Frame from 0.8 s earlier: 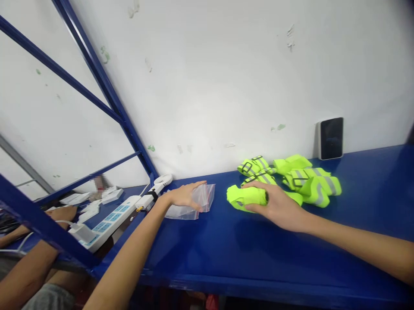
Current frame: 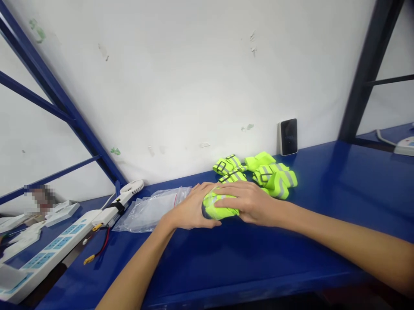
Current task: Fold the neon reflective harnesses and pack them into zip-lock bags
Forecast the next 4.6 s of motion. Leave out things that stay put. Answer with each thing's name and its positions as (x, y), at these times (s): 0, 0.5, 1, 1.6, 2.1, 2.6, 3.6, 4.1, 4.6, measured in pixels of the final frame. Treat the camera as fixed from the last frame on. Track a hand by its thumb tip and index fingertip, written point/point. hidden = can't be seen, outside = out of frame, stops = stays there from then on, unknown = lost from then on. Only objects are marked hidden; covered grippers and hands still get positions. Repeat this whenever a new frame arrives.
neon yellow reflective harness: (219, 205) (220, 216) (220, 211) (218, 214) (216, 214) (195, 204) (220, 201) (230, 228) (228, 219)
clear zip-lock bag: (193, 201) (199, 212) (198, 209) (196, 209) (193, 207) (199, 207) (219, 196) (230, 223) (227, 217)
left hand: (221, 227)/(225, 189) (224, 230)/(228, 204) (222, 227)/(229, 193) (224, 227)/(229, 198) (222, 227)/(228, 193) (226, 231)/(243, 198) (204, 197)/(190, 165) (212, 187)/(215, 186) (208, 187)/(207, 186)
right hand: (236, 204)/(216, 206) (232, 214)/(214, 219) (235, 208)/(222, 204) (228, 215)/(221, 213) (231, 220)/(220, 213) (236, 240)/(232, 237) (225, 202)/(223, 183) (233, 190)/(227, 187) (239, 181)/(237, 184)

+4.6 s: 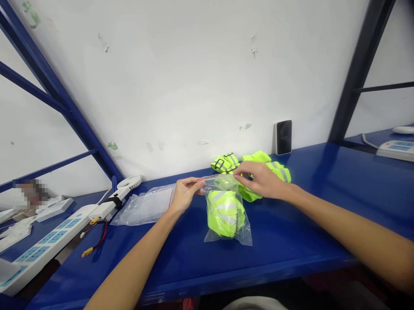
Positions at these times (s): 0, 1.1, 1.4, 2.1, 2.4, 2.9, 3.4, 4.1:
neon yellow reflective harness: (226, 213) (242, 235) (243, 235) (244, 235) (244, 236) (244, 239) hidden (176, 163)
clear zip-lock bag: (226, 209) (244, 238) (245, 238) (246, 238) (246, 239) (246, 240) hidden (179, 157)
left hand: (207, 182)/(207, 182) (226, 199)/(227, 200) (225, 199)/(227, 201) (226, 198)/(230, 198) (227, 198)/(228, 199) (220, 199)/(220, 202) (197, 178)/(199, 184) (162, 140)/(161, 143)
right hand: (238, 177)/(235, 180) (230, 198)/(228, 200) (230, 198)/(228, 200) (232, 197)/(230, 199) (232, 198)/(232, 201) (235, 199)/(236, 202) (255, 178)/(274, 181) (232, 184)/(242, 189)

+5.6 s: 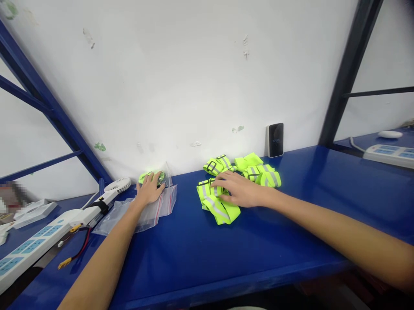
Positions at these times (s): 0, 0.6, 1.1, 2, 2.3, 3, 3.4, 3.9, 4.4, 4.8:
neon yellow reflective harness: (217, 201) (218, 218) (220, 218) (218, 238) (220, 244) (228, 243) (229, 243) (227, 249) (232, 247) (235, 250)
left hand: (164, 182)/(162, 171) (166, 183)/(164, 170) (174, 179)/(181, 170) (198, 187)/(199, 182) (199, 189)/(202, 186) (200, 203)/(194, 169) (199, 201)/(200, 180) (198, 187)/(197, 180) unknown
right hand: (222, 197)/(212, 188) (222, 214)/(208, 200) (224, 207)/(208, 194) (218, 197)/(212, 184) (223, 195)/(213, 169) (225, 172)/(237, 182) (226, 174)/(225, 163) (217, 193)/(215, 183) (219, 186)/(216, 182) (219, 179)/(213, 176)

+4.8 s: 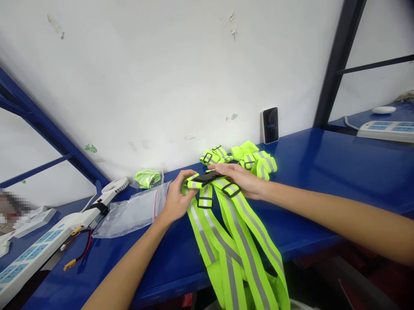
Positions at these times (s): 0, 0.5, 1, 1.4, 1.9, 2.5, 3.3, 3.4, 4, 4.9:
neon yellow reflective harness: (233, 237) (229, 236) (229, 237) (229, 237) (229, 238) (226, 239) (226, 236) (226, 237) (221, 237) (225, 237)
left hand: (198, 185)/(198, 175) (200, 178)/(198, 167) (208, 186)/(203, 172) (207, 186)/(203, 175) (210, 187)/(206, 177) (208, 184)/(206, 181) (202, 187)/(201, 182) (202, 189)/(202, 183) (206, 183)/(204, 177) (205, 185)/(204, 177)
right hand: (214, 169)/(208, 167) (212, 185)/(207, 176) (211, 183)/(210, 179) (212, 184)/(212, 179) (213, 185)/(213, 177) (215, 181)/(210, 174) (212, 183)/(209, 174) (212, 183)/(209, 174) (214, 185)/(210, 176) (208, 187)/(209, 172)

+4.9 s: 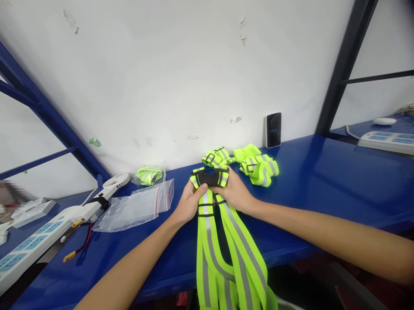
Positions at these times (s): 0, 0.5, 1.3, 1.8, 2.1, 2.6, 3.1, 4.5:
neon yellow reflective harness: (225, 237) (220, 238) (217, 236) (214, 234) (214, 234) (224, 232) (222, 228) (218, 224)
left hand: (207, 184)/(206, 177) (204, 181)/(197, 174) (199, 178)/(191, 171) (202, 181)/(197, 174) (203, 183)/(196, 180) (207, 190)/(197, 169) (205, 185)/(207, 181) (203, 186)/(202, 177)
right hand: (211, 187)/(212, 172) (211, 187)/(209, 175) (210, 186)/(212, 183) (210, 185)/(208, 174) (213, 181)/(208, 171) (214, 180)/(211, 167) (213, 180)/(213, 166) (214, 183)/(210, 173)

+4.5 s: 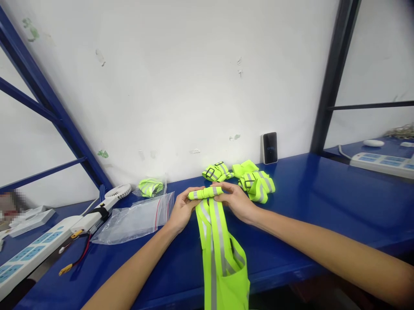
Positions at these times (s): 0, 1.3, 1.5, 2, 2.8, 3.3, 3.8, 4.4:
neon yellow reflective harness: (217, 239) (214, 240) (211, 241) (207, 237) (210, 225) (212, 232) (213, 232) (209, 216)
left hand: (204, 199)/(203, 190) (204, 197)/(201, 186) (205, 198)/(203, 189) (202, 198)/(201, 190) (200, 195)/(201, 181) (209, 201)/(211, 190) (205, 203)/(210, 190) (203, 192)/(199, 198)
right hand: (214, 197)/(211, 187) (214, 202)/(209, 183) (212, 203)/(210, 189) (212, 201)/(208, 185) (215, 187)/(215, 175) (214, 188)/(213, 178) (214, 187)/(214, 177) (218, 182)/(220, 172)

